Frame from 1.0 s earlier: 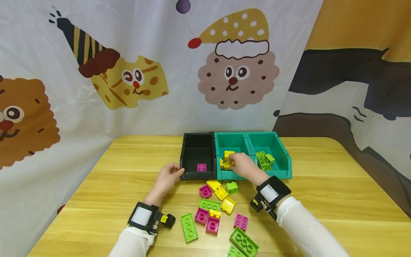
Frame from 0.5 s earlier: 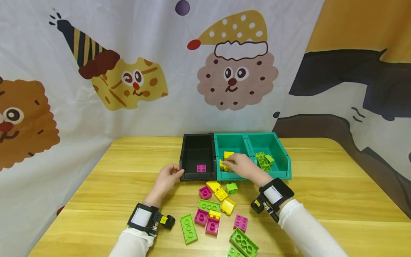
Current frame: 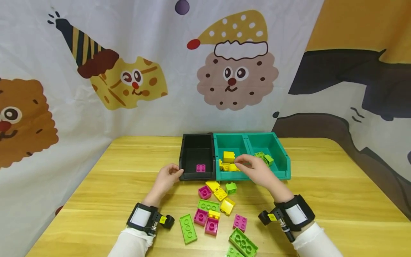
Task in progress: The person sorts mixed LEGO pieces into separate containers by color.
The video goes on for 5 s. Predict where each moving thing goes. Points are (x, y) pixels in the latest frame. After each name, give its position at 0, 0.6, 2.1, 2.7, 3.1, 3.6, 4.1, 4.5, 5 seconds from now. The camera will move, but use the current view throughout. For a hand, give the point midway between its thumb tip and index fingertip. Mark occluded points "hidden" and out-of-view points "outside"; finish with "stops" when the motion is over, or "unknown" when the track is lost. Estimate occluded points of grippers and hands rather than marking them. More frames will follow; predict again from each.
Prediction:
yellow square brick: (227, 206) (227, 206) (227, 206) (226, 206) (228, 208) (230, 202) (226, 201) (227, 186) (235, 171)
right hand: (237, 164) (243, 177) (233, 220) (233, 222) (234, 217) (231, 207) (228, 206) (230, 190) (239, 176)

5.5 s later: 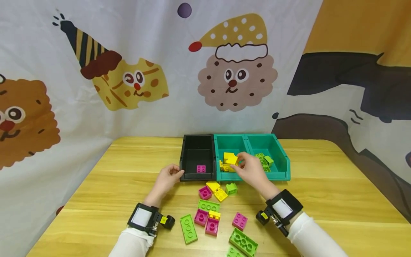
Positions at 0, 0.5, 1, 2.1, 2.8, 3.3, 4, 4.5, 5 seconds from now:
right hand: (236, 163) (229, 167) (228, 167) (237, 175) (244, 186) (236, 216) (236, 234) stops

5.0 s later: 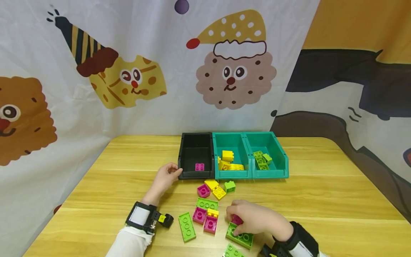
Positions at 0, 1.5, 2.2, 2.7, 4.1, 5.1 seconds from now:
magenta square plate: (237, 220) (239, 175) (197, 160) (190, 166) (193, 168) (193, 168)
right hand: (233, 232) (234, 178) (195, 160) (191, 167) (231, 219) (229, 236)

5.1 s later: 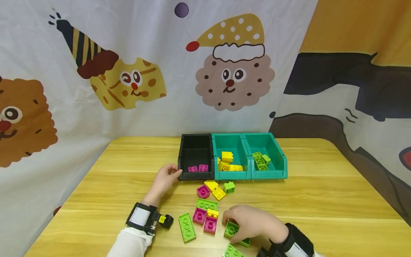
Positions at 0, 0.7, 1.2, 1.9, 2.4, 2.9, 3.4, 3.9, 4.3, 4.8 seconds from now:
long green brick: (236, 233) (237, 213) (251, 175) (258, 152) (256, 156) stops
right hand: (229, 236) (231, 211) (250, 170) (262, 146) (258, 155) (257, 154) (259, 150) (252, 164) (247, 171) (227, 223)

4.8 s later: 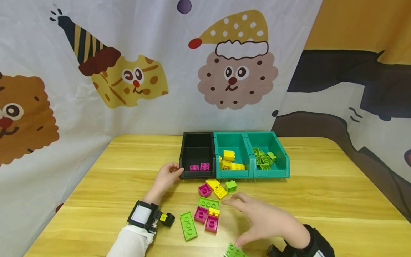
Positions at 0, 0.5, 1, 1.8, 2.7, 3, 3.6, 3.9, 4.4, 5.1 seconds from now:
green flat plate: (234, 251) (234, 251) (228, 253) (239, 203) (265, 156) (266, 152) (262, 154) (261, 156) (262, 156) (263, 159)
right hand: (228, 223) outside outside (235, 207) (266, 156) (268, 151) (264, 155) (263, 155) (264, 154) (244, 172)

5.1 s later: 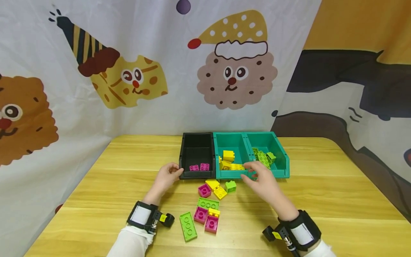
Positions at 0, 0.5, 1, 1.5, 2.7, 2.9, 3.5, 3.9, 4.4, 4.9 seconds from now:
small green brick: (231, 186) (231, 186) (233, 190) (235, 189) (262, 156) (261, 156) (258, 157) hidden hidden hidden
right hand: (244, 172) (230, 187) (231, 193) (231, 192) (262, 154) (262, 153) (261, 157) (260, 161) (249, 164) (230, 181)

